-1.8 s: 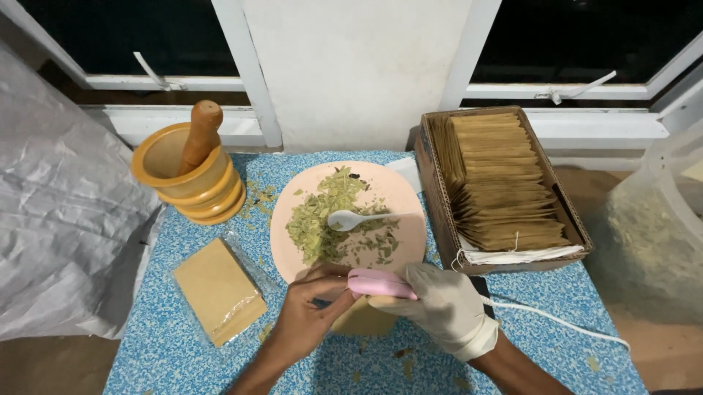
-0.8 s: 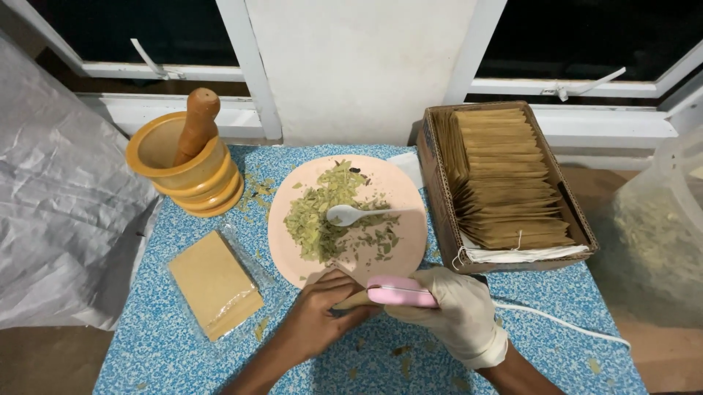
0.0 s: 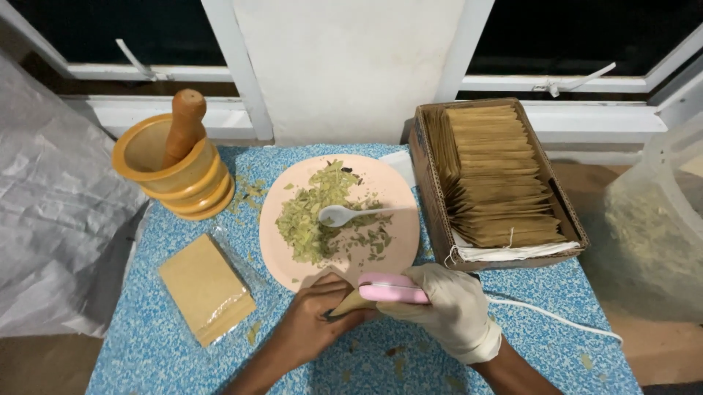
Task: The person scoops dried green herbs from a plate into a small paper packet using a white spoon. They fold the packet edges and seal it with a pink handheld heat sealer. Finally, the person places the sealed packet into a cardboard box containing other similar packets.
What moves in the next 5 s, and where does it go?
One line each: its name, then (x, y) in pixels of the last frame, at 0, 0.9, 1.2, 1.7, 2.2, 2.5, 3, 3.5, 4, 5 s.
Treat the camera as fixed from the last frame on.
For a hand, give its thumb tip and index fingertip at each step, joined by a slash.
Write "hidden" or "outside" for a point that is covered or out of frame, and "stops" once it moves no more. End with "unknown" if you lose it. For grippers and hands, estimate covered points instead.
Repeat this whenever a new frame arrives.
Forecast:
pink handheld heat sealer: (397, 290) (402, 289) (404, 283) (406, 282) (408, 281) (403, 284) (403, 285) (404, 284) (404, 282) (410, 279)
small brown paper packet: (355, 301) (359, 300) (363, 299) (365, 299) (369, 301) (364, 303) (365, 304) (369, 304) (372, 304) (372, 294)
left hand: (376, 317)/(378, 303) (367, 309)/(367, 299) (366, 307)/(366, 298) (364, 309)/(367, 296) (366, 312)/(368, 301) (368, 314)/(373, 302) (371, 314)/(374, 301) (365, 311)/(368, 293) (359, 307)/(360, 293) (358, 302)/(360, 291)
right hand: (381, 291)/(372, 288) (381, 305)/(417, 290) (390, 303)/(415, 276) (391, 299)/(416, 281) (388, 297)/(419, 281) (386, 299)/(416, 282) (389, 301)/(413, 284) (388, 297)/(420, 286) (389, 298)/(417, 281) (394, 291)/(411, 273)

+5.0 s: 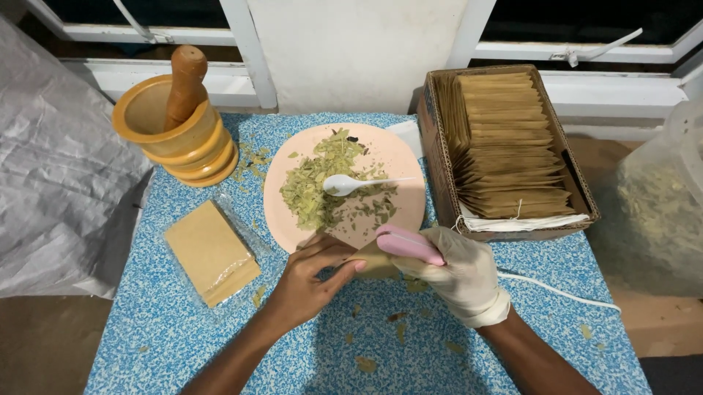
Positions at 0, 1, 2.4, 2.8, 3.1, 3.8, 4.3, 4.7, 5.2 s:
pink handheld heat sealer: (413, 247) (410, 246) (412, 245) (416, 242) (415, 242) (417, 240) (417, 239) (422, 233) (424, 230)
left hand: (360, 268)/(362, 258) (363, 274)/(363, 261) (358, 269)/(358, 262) (359, 265)/(358, 260) (358, 268)/(356, 262) (352, 257)/(357, 253) (350, 257)/(356, 251) (348, 253)/(351, 252) (345, 251)/(347, 251)
right hand: (396, 258)/(414, 242) (399, 259)/(400, 243) (398, 261)/(421, 247) (403, 251)/(420, 249) (400, 253)/(417, 251) (403, 247)/(420, 248) (401, 249)/(418, 248) (408, 240)/(424, 235) (407, 237)/(422, 230)

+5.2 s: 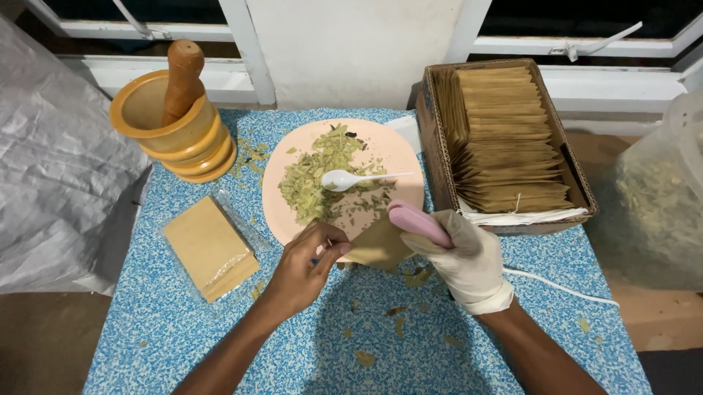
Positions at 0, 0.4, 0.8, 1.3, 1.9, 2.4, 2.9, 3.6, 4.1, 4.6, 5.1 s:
pink handheld heat sealer: (423, 225) (425, 222) (427, 220) (401, 244) (399, 245) (399, 245) (400, 245) (411, 240) (412, 240) (418, 238) (419, 238)
small brown paper packet: (377, 245) (378, 242) (380, 241) (371, 264) (371, 267) (371, 267) (371, 267) (368, 257) stops
left hand: (343, 246)/(346, 247) (339, 245)/(342, 248) (340, 246)/(342, 249) (359, 260)/(359, 251) (359, 261)/(364, 248) (360, 262)/(364, 248) (359, 262)/(362, 253) (364, 281)/(364, 246) (363, 278)/(363, 244) stops
right hand: (405, 232)/(420, 225) (401, 229)/(415, 224) (404, 228)/(420, 222) (390, 261)/(412, 251) (385, 261)/(403, 245) (383, 260)/(413, 252) (386, 259)/(401, 242) (395, 257)/(409, 242) (397, 251)/(401, 239) (403, 251)/(415, 241) (403, 251)/(416, 239)

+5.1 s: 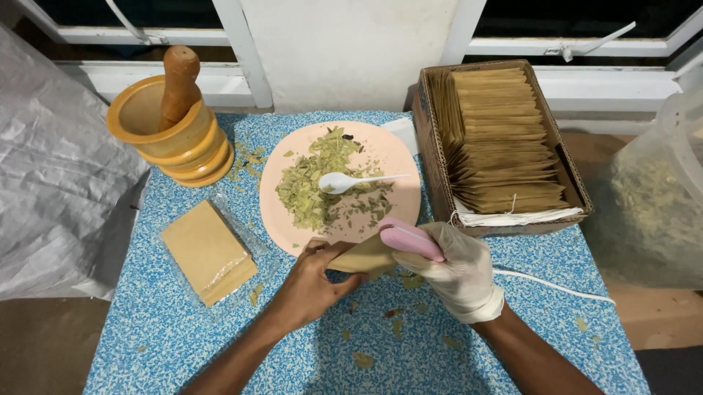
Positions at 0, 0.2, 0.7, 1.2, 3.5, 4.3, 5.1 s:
pink handheld heat sealer: (415, 240) (416, 240) (414, 240) (406, 243) (534, 276) (538, 285) (561, 293)
left hand: (361, 283)/(360, 242) (360, 285)/(359, 244) (364, 285)/(357, 246) (361, 274)/(355, 248) (336, 248)/(338, 242) (333, 245)/(334, 239) (336, 240)/(341, 239)
right hand: (399, 253)/(413, 241) (397, 255)/(413, 241) (396, 256)/(411, 242) (395, 250)/(397, 252) (506, 295)/(536, 275) (511, 299)/(544, 254) (369, 261)/(363, 208)

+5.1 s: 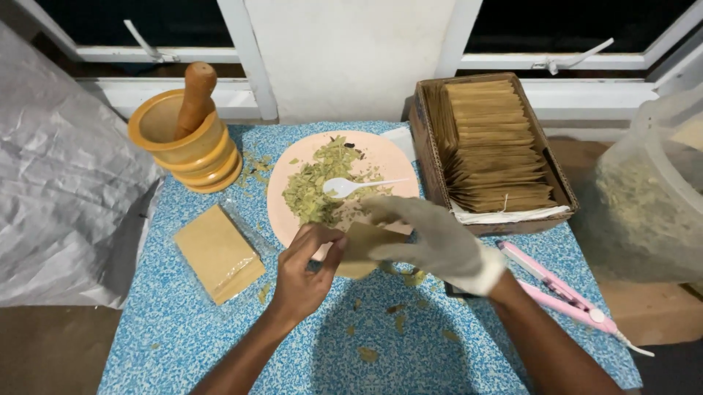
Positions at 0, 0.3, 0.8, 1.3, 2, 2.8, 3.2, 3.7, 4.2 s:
small brown paper packet: (366, 248) (364, 239) (381, 230) (423, 196) (493, 126) (525, 124) (533, 127) (531, 131) (530, 133)
left hand: (342, 237)/(347, 236) (344, 237)/(347, 231) (353, 228)/(359, 226) (418, 193)/(424, 190) (472, 143)/(462, 146) (521, 172)/(461, 155) (510, 169)/(455, 164) stops
right hand: (373, 255)/(367, 206) (369, 234)/(360, 223) (399, 226)/(391, 196) (411, 203)/(425, 203) (501, 110)/(517, 118) (546, 134)/(554, 117) (559, 136)/(568, 119) (555, 146)/(564, 129) (558, 145)/(566, 129)

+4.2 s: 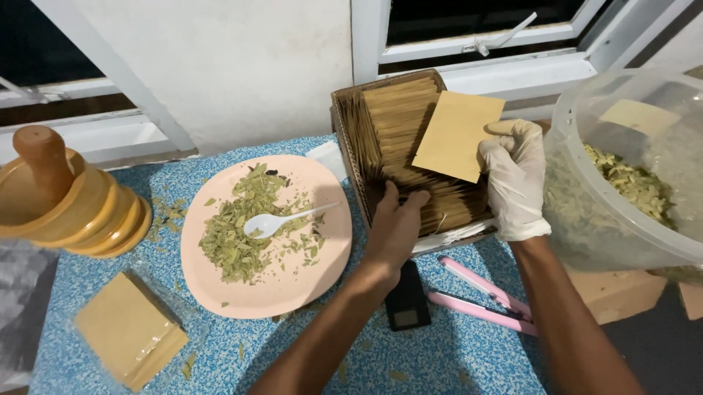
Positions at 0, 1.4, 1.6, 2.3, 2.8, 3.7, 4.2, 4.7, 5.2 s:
small brown paper packet: (458, 136) (477, 112) (481, 112) (490, 113) (491, 114) (490, 114) (489, 114) (438, 137) (432, 123)
left hand: (425, 190)/(387, 185) (437, 195)/(421, 172) (438, 190)/(421, 160) (442, 173)/(415, 159) (439, 171)/(418, 151) (438, 179)/(409, 159) (440, 175)/(417, 155) (439, 180)/(420, 164) (438, 180)/(421, 166)
right hand: (488, 146)/(494, 127) (491, 136)/(489, 126) (493, 137)/(490, 127) (501, 136)/(499, 126) (499, 135)/(499, 125) (500, 135)/(499, 127) (500, 136)/(498, 125) (463, 128)/(467, 113) (457, 116)/(462, 102)

